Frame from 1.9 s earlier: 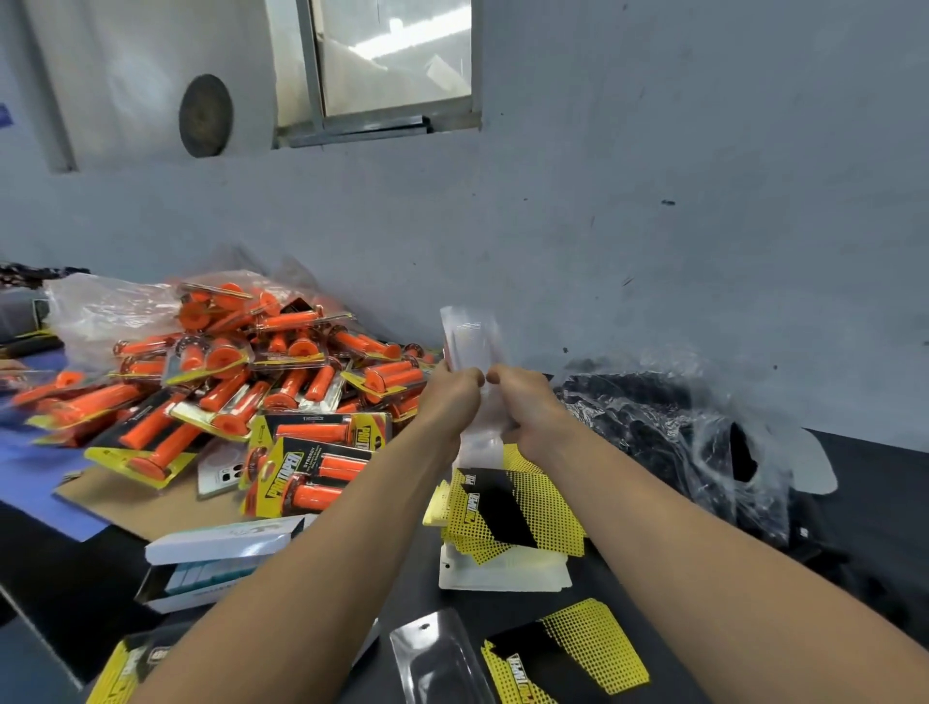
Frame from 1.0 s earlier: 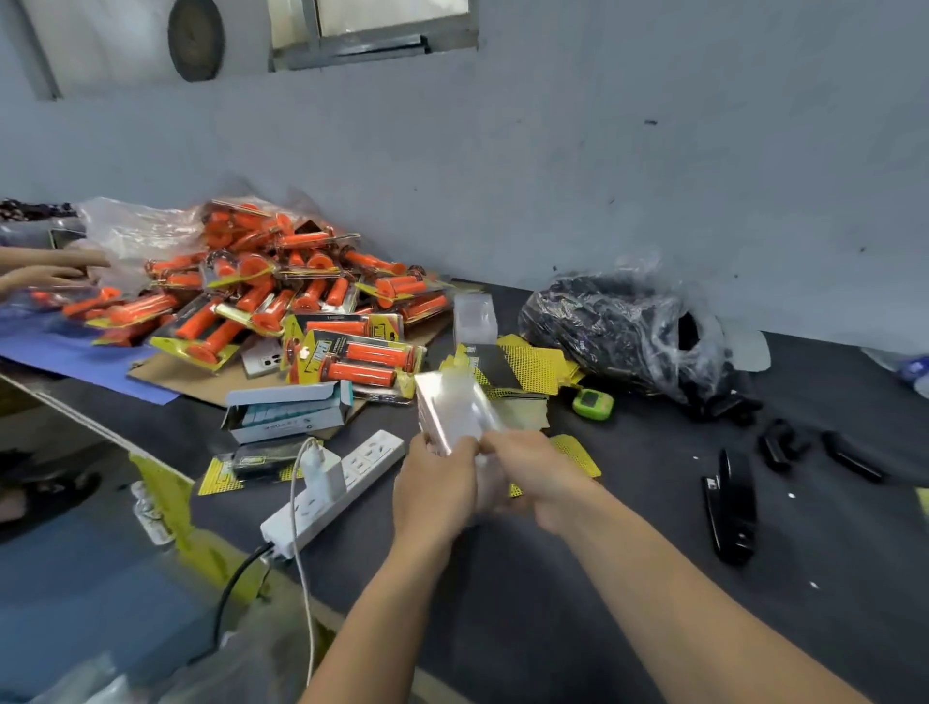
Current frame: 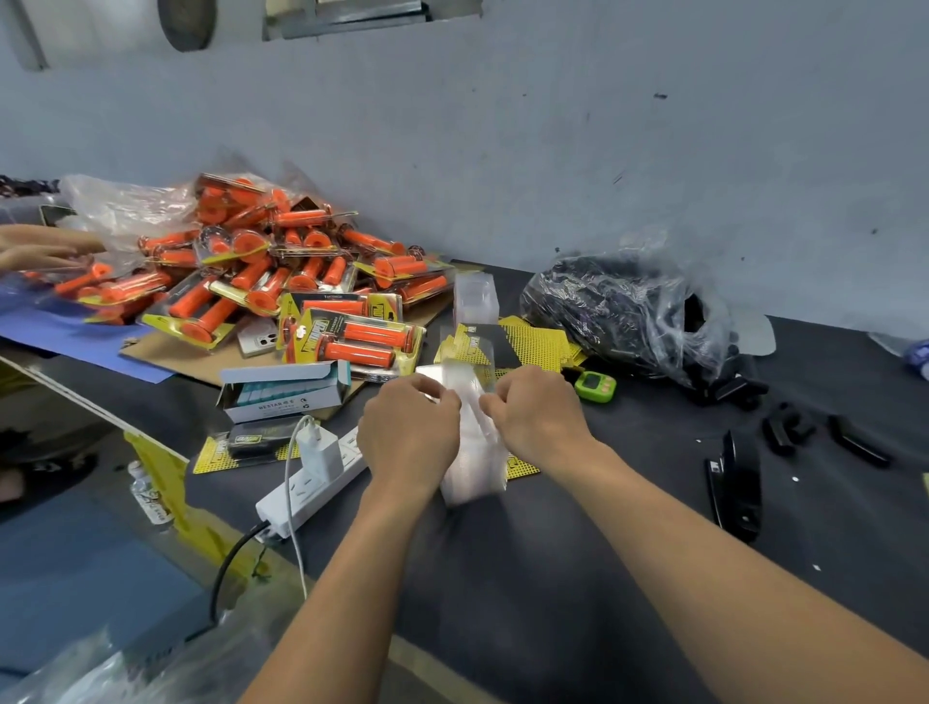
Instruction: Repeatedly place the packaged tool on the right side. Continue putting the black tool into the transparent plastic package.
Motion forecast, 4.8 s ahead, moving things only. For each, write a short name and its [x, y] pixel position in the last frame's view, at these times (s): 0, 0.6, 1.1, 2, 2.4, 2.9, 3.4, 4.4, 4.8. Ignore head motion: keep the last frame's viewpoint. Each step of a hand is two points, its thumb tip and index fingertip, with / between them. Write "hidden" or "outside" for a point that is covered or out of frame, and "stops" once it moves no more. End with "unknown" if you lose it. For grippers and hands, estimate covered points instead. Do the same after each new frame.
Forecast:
clear plastic blister shell: [456, 395] [652, 427] [667, 459] [639, 451] [684, 486] [658, 463] [662, 436] [616, 409] [581, 398]
black angled tool: [777, 434] [777, 434] [741, 446] [667, 472] [764, 449] [703, 450] [673, 443] [614, 399] [582, 391]
left hand: [445, 384]/[444, 392] [617, 434]/[624, 458] [637, 438]/[642, 440] [607, 476]/[625, 416] [644, 490]/[683, 439] [646, 489]/[654, 409] [679, 462]/[662, 399] [604, 381]/[633, 385] [587, 366]/[611, 365]
right hand: [482, 392]/[509, 422] [693, 450]/[688, 478] [745, 407]/[730, 402] [691, 455]/[666, 459] [728, 441]/[737, 427] [696, 465]/[690, 434] [676, 443]/[682, 468] [657, 467]/[637, 451] [583, 462]/[588, 464]

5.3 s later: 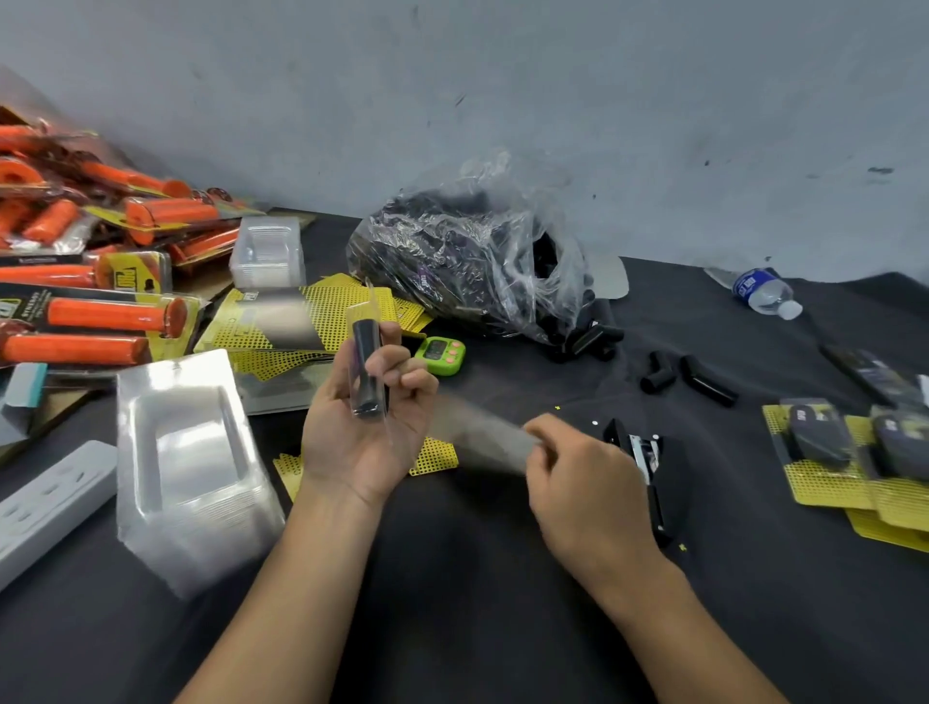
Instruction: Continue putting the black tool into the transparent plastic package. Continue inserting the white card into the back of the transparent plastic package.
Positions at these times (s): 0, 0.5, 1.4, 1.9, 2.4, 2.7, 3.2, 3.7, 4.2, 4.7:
clear plastic blister shell: [369, 370] [466, 378] [505, 406] [506, 432] [478, 400] [466, 391] [521, 401] [535, 405] [534, 416] [535, 415]
black angled tool: [366, 370] [460, 384] [515, 447] [498, 422] [465, 392] [464, 385] [515, 395] [531, 398] [529, 402] [523, 374]
yellow and black card with white back: [486, 433] [511, 455] [517, 428] [597, 393] [525, 504] [531, 485] [562, 522] [562, 520] [552, 513] [545, 471]
left hand: [365, 337]/[400, 332] [446, 357]/[472, 350] [521, 413]/[518, 393] [488, 399]/[502, 402] [481, 397]/[482, 376] [481, 398]/[480, 367] [520, 410]/[514, 379] [499, 424]/[501, 410] [508, 451]/[502, 394] [522, 432]/[508, 417]
right hand: [539, 438]/[524, 435] [525, 482]/[520, 461] [530, 477]/[512, 426] [631, 415]/[609, 402] [546, 505]/[539, 522] [565, 495]/[574, 508] [550, 464]/[547, 483] [565, 459]/[586, 497] [553, 447]/[586, 500] [542, 451]/[570, 502]

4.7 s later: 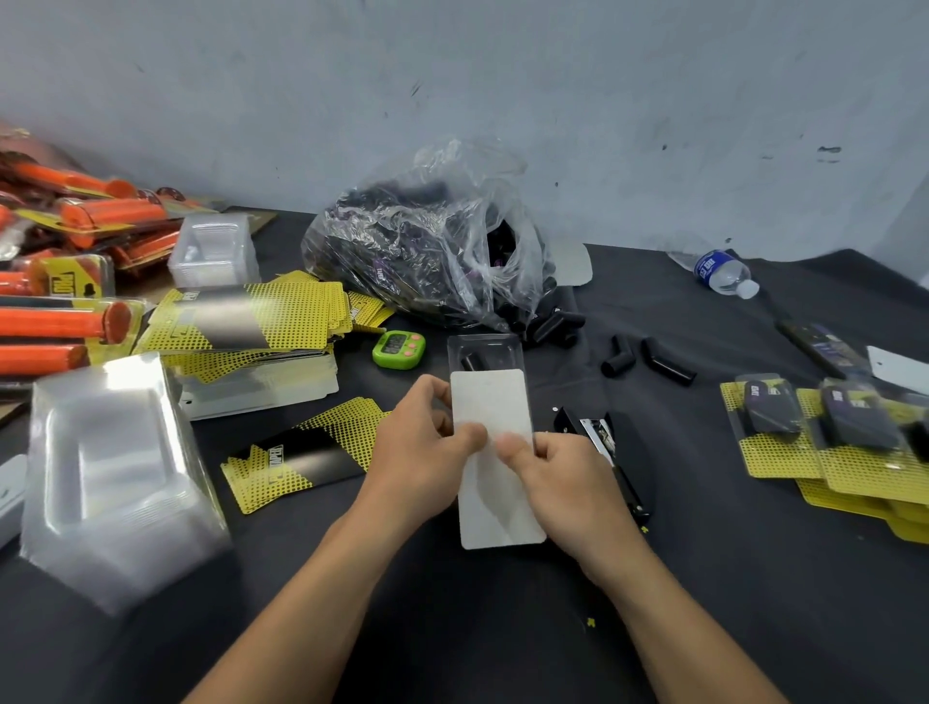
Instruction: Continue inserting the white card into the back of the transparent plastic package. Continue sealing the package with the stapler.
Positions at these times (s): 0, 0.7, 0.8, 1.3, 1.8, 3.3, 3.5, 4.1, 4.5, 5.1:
clear plastic blister shell: [488, 404] [481, 411] [477, 417] [461, 433] [455, 407] [496, 398] [487, 398] [454, 388] [442, 383] [436, 370]
black angled tool: [475, 363] hidden hidden hidden [458, 385] [489, 379] [478, 380] [447, 370] [431, 365] [420, 357]
yellow and black card with white back: [496, 459] [482, 414] [477, 420] [464, 438] [456, 417] [498, 402] [487, 402] [455, 391] [443, 386] [439, 373]
black stapler: [607, 462] [607, 462] [607, 462] [607, 462] [607, 462] [607, 462] [607, 462] [576, 446] [573, 437] [535, 478]
left hand: [477, 422]/[460, 406] [461, 382]/[462, 387] [458, 377]/[456, 355] [411, 364]/[426, 375] [461, 405]/[480, 391] [487, 409]/[497, 390] [478, 410]/[485, 388] [452, 399]/[453, 376] [439, 392]/[441, 370] [427, 380]/[430, 359]
right hand: [496, 439]/[525, 489] [500, 431]/[518, 487] [495, 434]/[523, 490] [478, 464]/[521, 495] [441, 488]/[462, 458] [516, 467]/[506, 461] [517, 447]/[507, 441] [567, 440]/[585, 414] [573, 403]/[569, 422] [532, 537]/[526, 461]

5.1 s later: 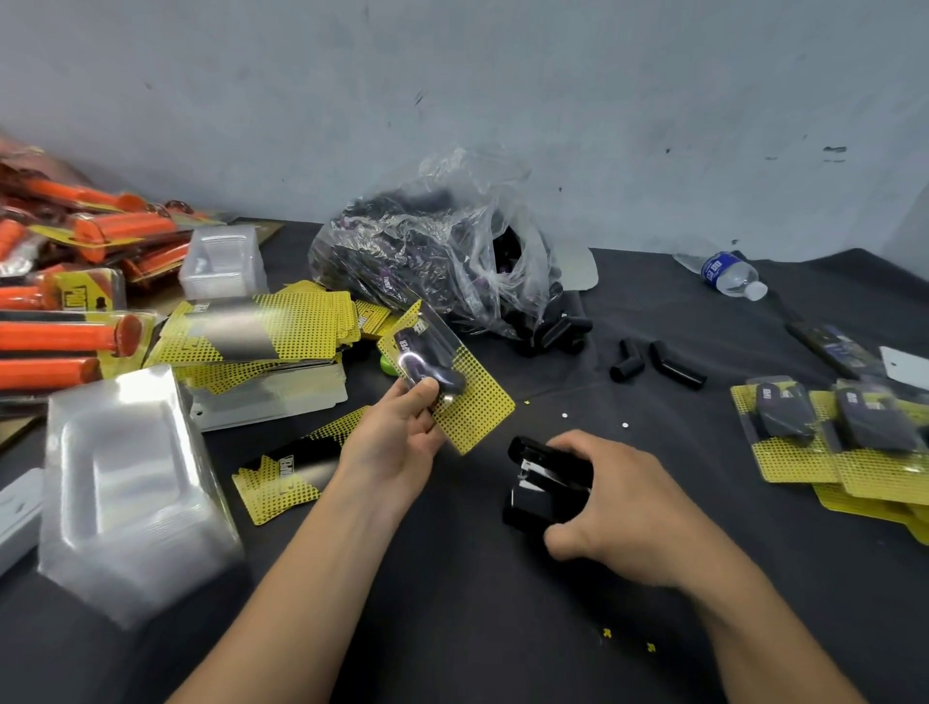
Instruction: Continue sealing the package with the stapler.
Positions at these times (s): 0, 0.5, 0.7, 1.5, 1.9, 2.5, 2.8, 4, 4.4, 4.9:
clear plastic blister shell: [444, 377] [470, 358] [476, 359] [484, 363] [489, 364] [485, 400] [504, 399] [558, 382] [520, 405] [537, 425]
black angled tool: [428, 364] [449, 347] [458, 350] [469, 351] [473, 352] [479, 371] [503, 373] [559, 361] [512, 398] [521, 430]
yellow and black card with white back: [447, 380] [471, 361] [478, 362] [485, 366] [490, 367] [486, 403] [504, 402] [556, 385] [522, 408] [540, 427]
black stapler: [549, 486] [529, 468] [529, 469] [542, 481] [546, 484] [571, 458] [589, 492] stops
left hand: [436, 387]/[439, 367] [459, 376]/[460, 346] [466, 383]/[469, 350] [477, 384]/[482, 348] [481, 384]/[488, 350] [478, 387]/[490, 380] [497, 390]/[510, 372] [533, 443]/[524, 409] [487, 384]/[511, 386] [462, 383]/[478, 382]
right hand: [546, 546]/[537, 469] [513, 519]/[508, 444] [510, 511]/[509, 443] [515, 478]/[514, 444] [515, 468]/[517, 446] [563, 416]/[570, 387] [506, 451]/[506, 417] [557, 425]/[551, 398] [558, 445]/[531, 423] [588, 418]/[598, 382]

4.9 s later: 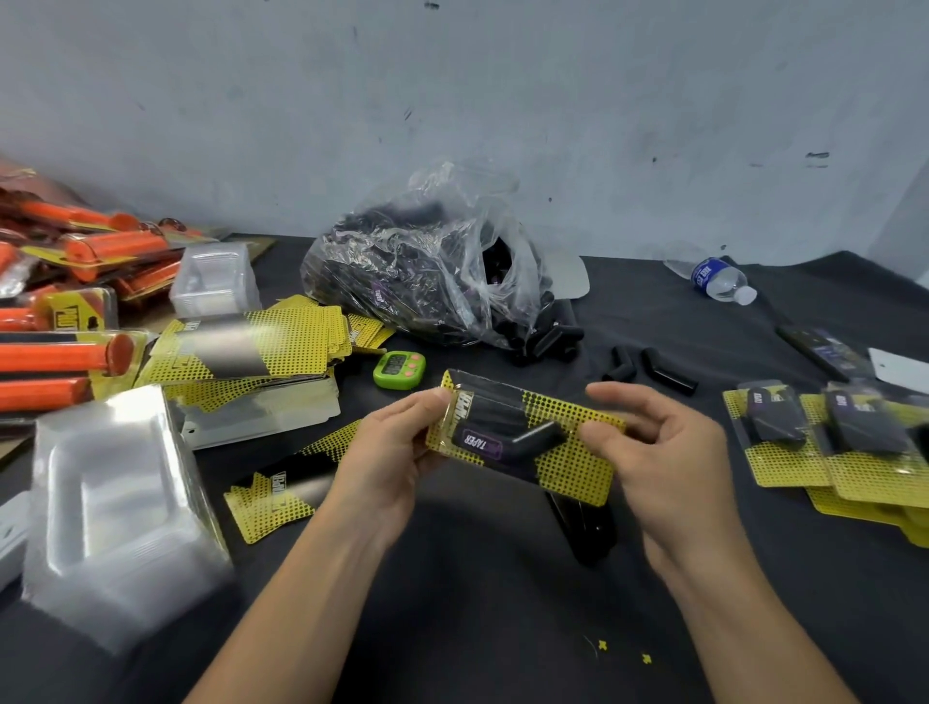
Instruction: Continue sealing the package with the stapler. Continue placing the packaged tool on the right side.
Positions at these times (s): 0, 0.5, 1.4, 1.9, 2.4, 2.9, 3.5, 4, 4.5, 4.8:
clear plastic blister shell: [525, 437] [529, 422] [539, 411] [657, 402] [825, 396] [821, 381] stops
black angled tool: [508, 443] [516, 428] [530, 412] [645, 385] [821, 375] stops
yellow and black card with white back: [528, 438] [531, 422] [542, 411] [660, 406] [826, 404] [821, 389] stops
left hand: [453, 395]/[468, 394] [453, 406]/[458, 390] [470, 435]/[478, 411] [635, 353]/[643, 355] [849, 428]/[836, 419] [694, 363]/[692, 406] [176, 362]/[190, 332] [150, 404]/[137, 383] [144, 400]/[120, 349] [117, 407]/[88, 348]
right hand: [579, 428]/[587, 391] [588, 416]/[582, 418] [610, 422]/[613, 421] [724, 445]/[731, 441] [882, 458]/[880, 455] [681, 459]/[662, 456] [261, 376]/[239, 365] [228, 366]/[212, 328] [144, 410]/[174, 421] [122, 395]/[152, 411]

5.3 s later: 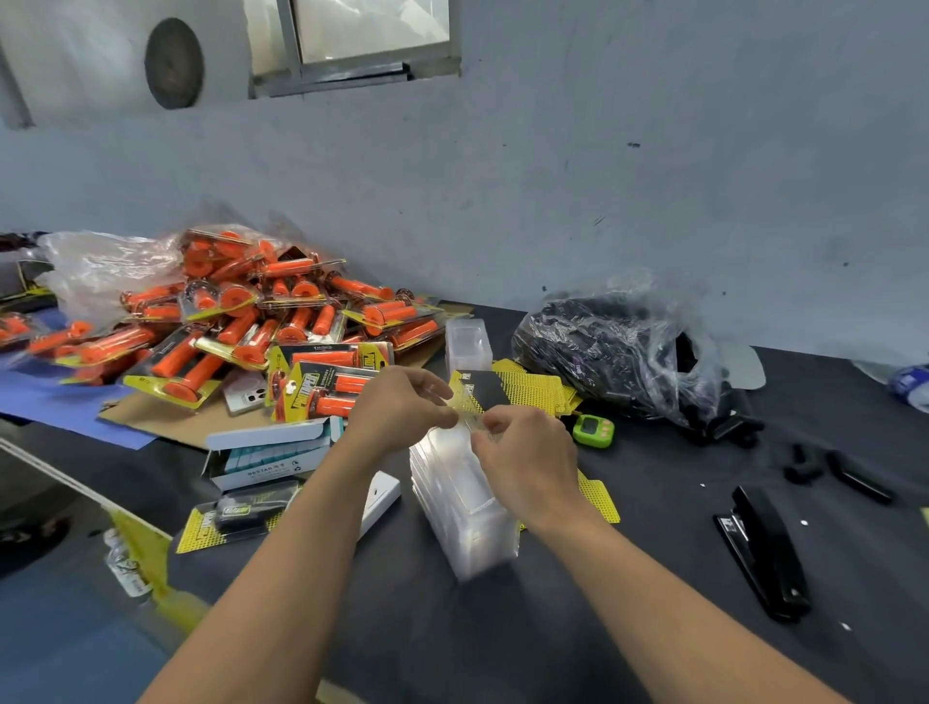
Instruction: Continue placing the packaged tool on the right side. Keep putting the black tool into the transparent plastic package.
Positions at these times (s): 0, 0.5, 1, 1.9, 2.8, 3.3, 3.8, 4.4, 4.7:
black stapler: [764, 552] [764, 552] [775, 538] [793, 516] [856, 546] stops
clear plastic blister shell: [464, 453] [522, 443] [686, 470] [685, 469] [686, 492] [697, 494] [701, 494] [736, 500] [736, 500]
black angled tool: [803, 466] [803, 466] [803, 466] [803, 466] hidden hidden [758, 445] [717, 473] [713, 473]
left hand: [460, 416]/[452, 399] [509, 407]/[516, 365] [664, 431]/[659, 418] [648, 485]/[636, 451] [668, 473]/[662, 483] [678, 500]/[678, 459] [683, 488]/[672, 451] [720, 485]/[733, 460] [711, 467]/[724, 470]
right hand: [473, 426]/[476, 426] [542, 400]/[537, 426] [720, 456]/[709, 473] [805, 547]/[795, 475] [802, 472]/[793, 460] [806, 480]/[807, 479] [806, 437]/[784, 428] [771, 493]/[758, 461] [748, 496]/[747, 472]

